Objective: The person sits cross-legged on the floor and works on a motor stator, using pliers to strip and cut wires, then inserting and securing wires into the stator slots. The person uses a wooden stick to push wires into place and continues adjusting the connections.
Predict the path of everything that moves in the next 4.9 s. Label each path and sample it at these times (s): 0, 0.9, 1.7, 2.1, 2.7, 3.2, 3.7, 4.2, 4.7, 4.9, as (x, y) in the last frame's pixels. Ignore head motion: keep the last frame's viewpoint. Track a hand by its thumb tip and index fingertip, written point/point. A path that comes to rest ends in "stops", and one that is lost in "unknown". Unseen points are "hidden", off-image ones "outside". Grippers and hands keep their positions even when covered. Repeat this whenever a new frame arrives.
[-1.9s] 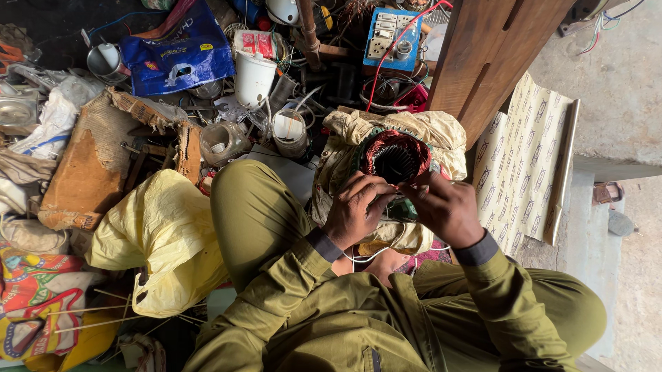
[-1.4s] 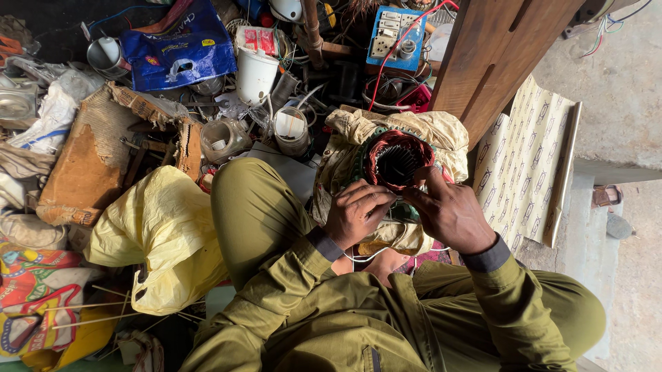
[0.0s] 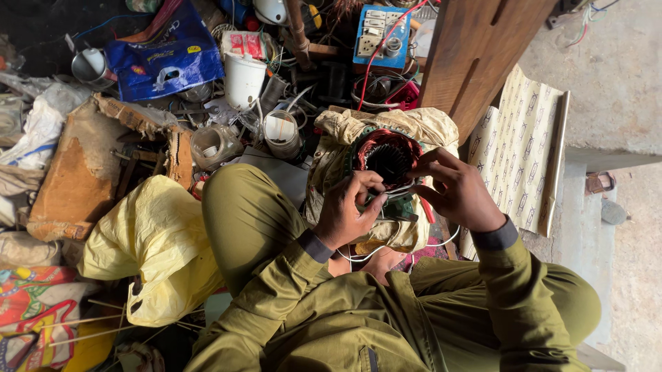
white insulated wire: (362, 258) (373, 261) stops
left hand: (385, 197)/(380, 178) (391, 189)/(377, 190) (384, 185)/(377, 188) (385, 194)/(378, 193) (395, 178)/(387, 180) (396, 173)/(391, 183) (400, 181)/(387, 183) (398, 181)/(389, 184) (381, 195)/(383, 182) (384, 196)/(388, 184)

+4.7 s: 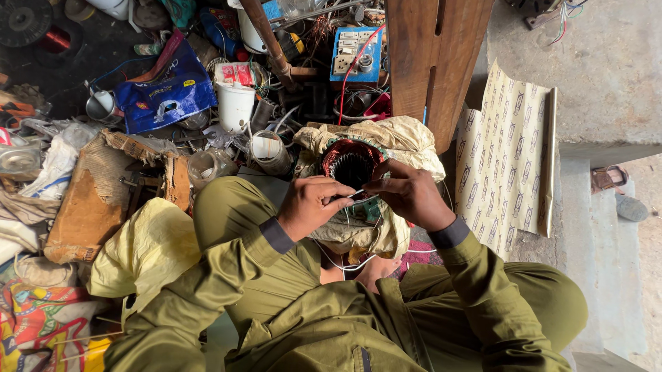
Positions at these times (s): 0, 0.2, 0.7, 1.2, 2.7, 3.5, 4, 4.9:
thin white thread: hidden hidden hidden hidden hidden (366, 219) (363, 201) (308, 197)
left hand: (350, 202)/(351, 190) (351, 202)/(352, 190) (360, 194)/(357, 190) (348, 203)/(351, 193) (351, 202)/(359, 191) (342, 230)/(353, 225) (342, 211)/(337, 206) (276, 190)/(272, 185)
right hand: (376, 196)/(367, 186) (377, 194)/(369, 188) (382, 186)/(378, 179) (382, 188)/(375, 182) (389, 198)/(364, 189) (384, 208)/(376, 199) (390, 202)/(392, 194) (417, 190)/(432, 173)

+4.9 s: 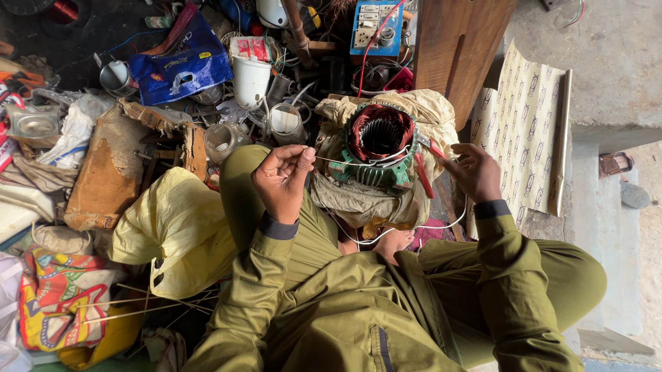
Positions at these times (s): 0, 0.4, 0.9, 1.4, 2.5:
red-handled pliers: (425, 160) (421, 162) (431, 147) (491, 115) (524, 133)
white insulated wire: (368, 241) (368, 241) (368, 241) (368, 241) (406, 241)
left hand: (309, 153)/(304, 149) (292, 156)/(290, 152) (266, 158)/(251, 148) (306, 192)/(309, 191) (357, 223)/(359, 225)
right hand: (438, 164)/(452, 148) (417, 188)/(432, 150) (429, 156)/(433, 152) (469, 147)/(472, 137) (492, 166)/(499, 143)

